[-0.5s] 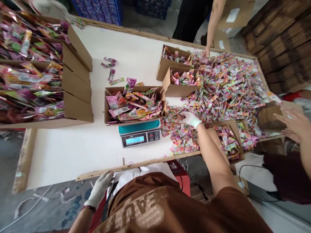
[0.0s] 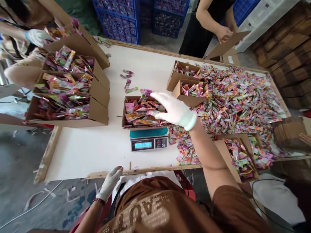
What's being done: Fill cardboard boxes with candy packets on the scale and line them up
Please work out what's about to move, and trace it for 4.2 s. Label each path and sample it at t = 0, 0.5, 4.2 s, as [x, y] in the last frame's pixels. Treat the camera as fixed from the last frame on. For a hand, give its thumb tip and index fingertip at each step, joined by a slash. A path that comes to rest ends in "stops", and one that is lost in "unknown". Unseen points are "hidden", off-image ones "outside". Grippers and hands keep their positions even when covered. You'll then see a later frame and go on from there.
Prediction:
cardboard box of candy packets: [192, 92] [192, 92] [179, 87]
left hand: [124, 169]/[124, 168] [112, 153]/[111, 152] unknown
right hand: [158, 113]/[153, 98] [181, 140]/[183, 139] [184, 113]/[187, 112]

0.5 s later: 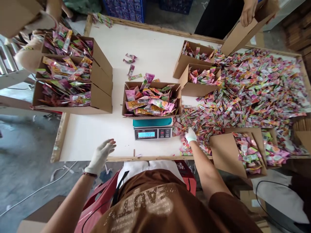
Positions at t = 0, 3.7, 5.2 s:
cardboard box of candy packets: [151, 100] hidden [63, 98]
cardboard box of candy packets: [202, 79] [186, 71] [155, 106]
right hand: [185, 131]/[186, 131] [190, 102]/[193, 101] [204, 128]/[204, 130]

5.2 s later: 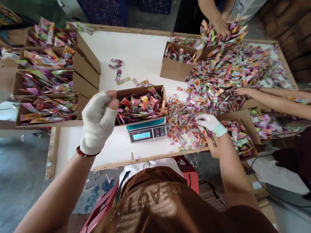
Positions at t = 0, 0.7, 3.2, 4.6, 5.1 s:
cardboard box of candy packets: [140, 106] [139, 106] [57, 141] stops
cardboard box of candy packets: [179, 60] [179, 60] [184, 102] [139, 101] [139, 101]
left hand: [116, 103]/[117, 94] [128, 120]/[122, 101] [32, 142]/[18, 144] [136, 102]/[140, 92] unknown
right hand: [193, 121]/[193, 122] [165, 84]/[166, 79] [187, 117]/[190, 122] unknown

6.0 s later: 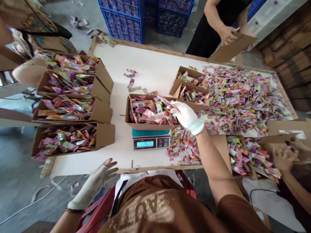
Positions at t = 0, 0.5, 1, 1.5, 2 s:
cardboard box of candy packets: [72, 84] [72, 84] [79, 75] [79, 58] [79, 58]
cardboard box of candy packets: [70, 140] [72, 123] [75, 97] [73, 99] [73, 99]
cardboard box of candy packets: [75, 65] [75, 65] [84, 57] [83, 42] [83, 42]
small bunch of pink candy packets: [168, 105] [197, 105] [200, 118] [202, 110] [197, 105]
left hand: [110, 160]/[113, 159] [71, 132]/[95, 134] [85, 99]/[106, 107] [135, 114]/[133, 117] [134, 109]/[128, 117]
right hand: [170, 111]/[167, 109] [197, 114]/[192, 112] [199, 126]/[196, 124] [206, 115]/[204, 117] [200, 110]/[198, 112]

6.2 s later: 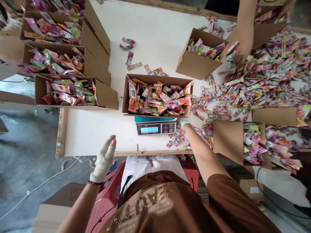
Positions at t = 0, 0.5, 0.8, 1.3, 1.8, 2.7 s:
left hand: [115, 141]/[116, 136] [131, 143]/[131, 139] [129, 138]/[130, 133] [129, 147]/[129, 142] [135, 145]/[134, 140] [148, 140]/[149, 136]

